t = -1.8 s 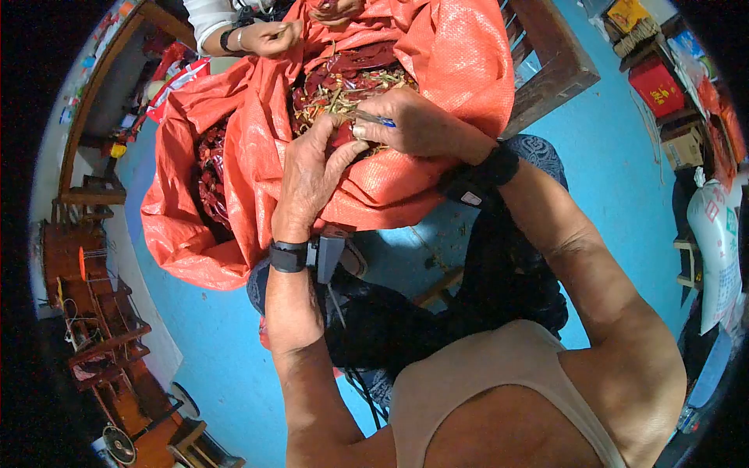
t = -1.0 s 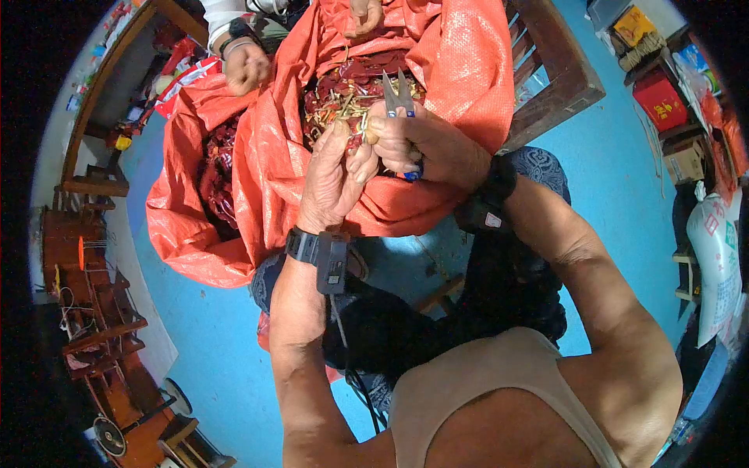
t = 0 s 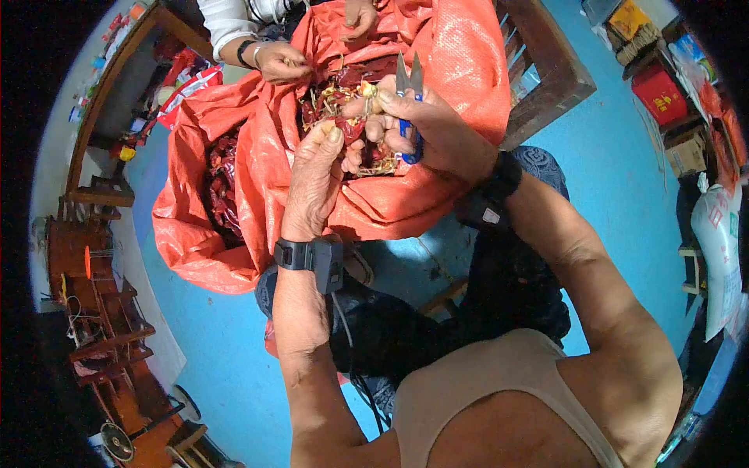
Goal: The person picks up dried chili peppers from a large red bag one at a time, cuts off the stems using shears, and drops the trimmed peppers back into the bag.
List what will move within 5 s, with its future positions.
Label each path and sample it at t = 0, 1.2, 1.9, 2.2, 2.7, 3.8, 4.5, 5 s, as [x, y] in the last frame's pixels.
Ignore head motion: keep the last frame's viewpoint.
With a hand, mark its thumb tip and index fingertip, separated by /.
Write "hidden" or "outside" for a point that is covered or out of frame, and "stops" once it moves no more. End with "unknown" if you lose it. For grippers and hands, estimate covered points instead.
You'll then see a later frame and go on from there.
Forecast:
blue-handled shears: [410, 99] [622, 93] [362, 112] [367, 111] [374, 108] stops
orange-red dried chili pepper: [350, 128] [381, 113] [321, 114] [330, 107] [331, 118] hidden hidden hidden
large dark red dried chili pepper: hidden hidden hidden hidden hidden hidden [301, 98] [331, 117]
left hand: [336, 123]/[349, 122] [382, 114]/[376, 103] [302, 107]/[311, 104] [309, 107]/[328, 103] [333, 117]/[343, 119] [291, 152]/[283, 146] [274, 123]/[271, 116] [326, 153]/[333, 146]
right hand: [382, 94]/[379, 112] [606, 78]/[592, 71] [343, 125]/[364, 134] [348, 128]/[363, 139] [345, 129]/[360, 116] [366, 124]/[369, 124] [362, 108]/[368, 128] [372, 114]/[368, 93]

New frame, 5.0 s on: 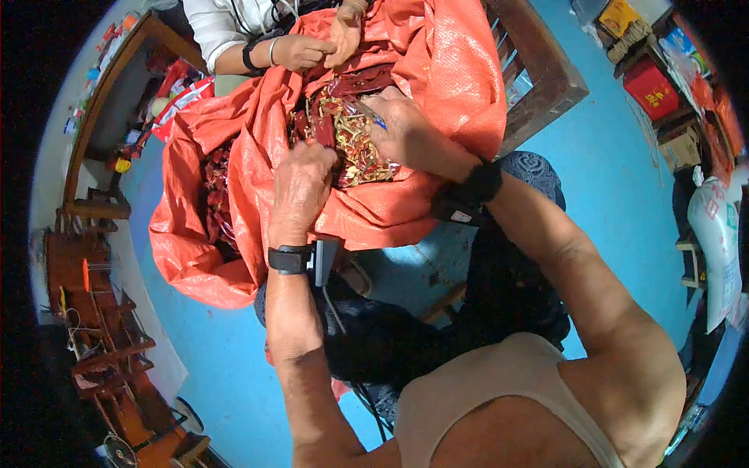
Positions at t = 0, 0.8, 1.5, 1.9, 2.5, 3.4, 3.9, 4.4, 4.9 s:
blue-handled shears: [372, 116] [391, 94] [359, 124] [374, 123] [370, 128] [357, 134] [360, 137] [352, 141] [372, 122]
large dark red dried chili pepper: [324, 129] [342, 109] [320, 145] [321, 154] [349, 154] [305, 146] [303, 148] [307, 150] [317, 152]
left hand: [321, 165]/[327, 158] [323, 145]/[317, 139] [307, 135]/[313, 123] [332, 150]/[331, 139] [346, 133]/[348, 119] [315, 143]/[318, 134] [307, 142]/[310, 135] [317, 146]/[318, 140] [322, 152]/[323, 145]
right hand: [365, 124]/[361, 104] [359, 107]/[374, 116] [345, 135]/[341, 114] [340, 149]/[349, 135] [347, 131]/[365, 125] [353, 150]/[355, 133] [352, 152]/[357, 135] [347, 157]/[349, 145] [366, 103]/[349, 140]

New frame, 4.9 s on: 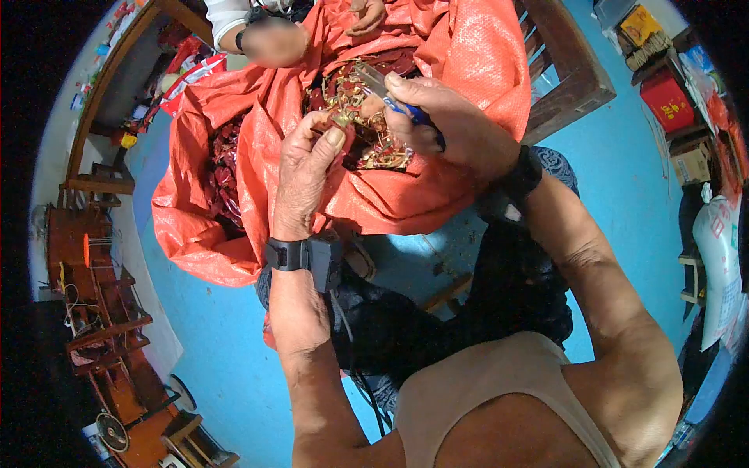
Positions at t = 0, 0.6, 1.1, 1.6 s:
blue-handled shears: [398, 102] [380, 122] [371, 123] [357, 128]
large dark red dried chili pepper: [336, 129] [335, 128] [322, 125] [318, 140]
left hand: [341, 129]/[343, 122] [334, 127]/[336, 120] [333, 118]/[337, 116] [326, 134]/[335, 143]
right hand: [393, 82]/[372, 118] [371, 137]/[377, 125] [364, 136]/[362, 128] [355, 138]/[366, 128]

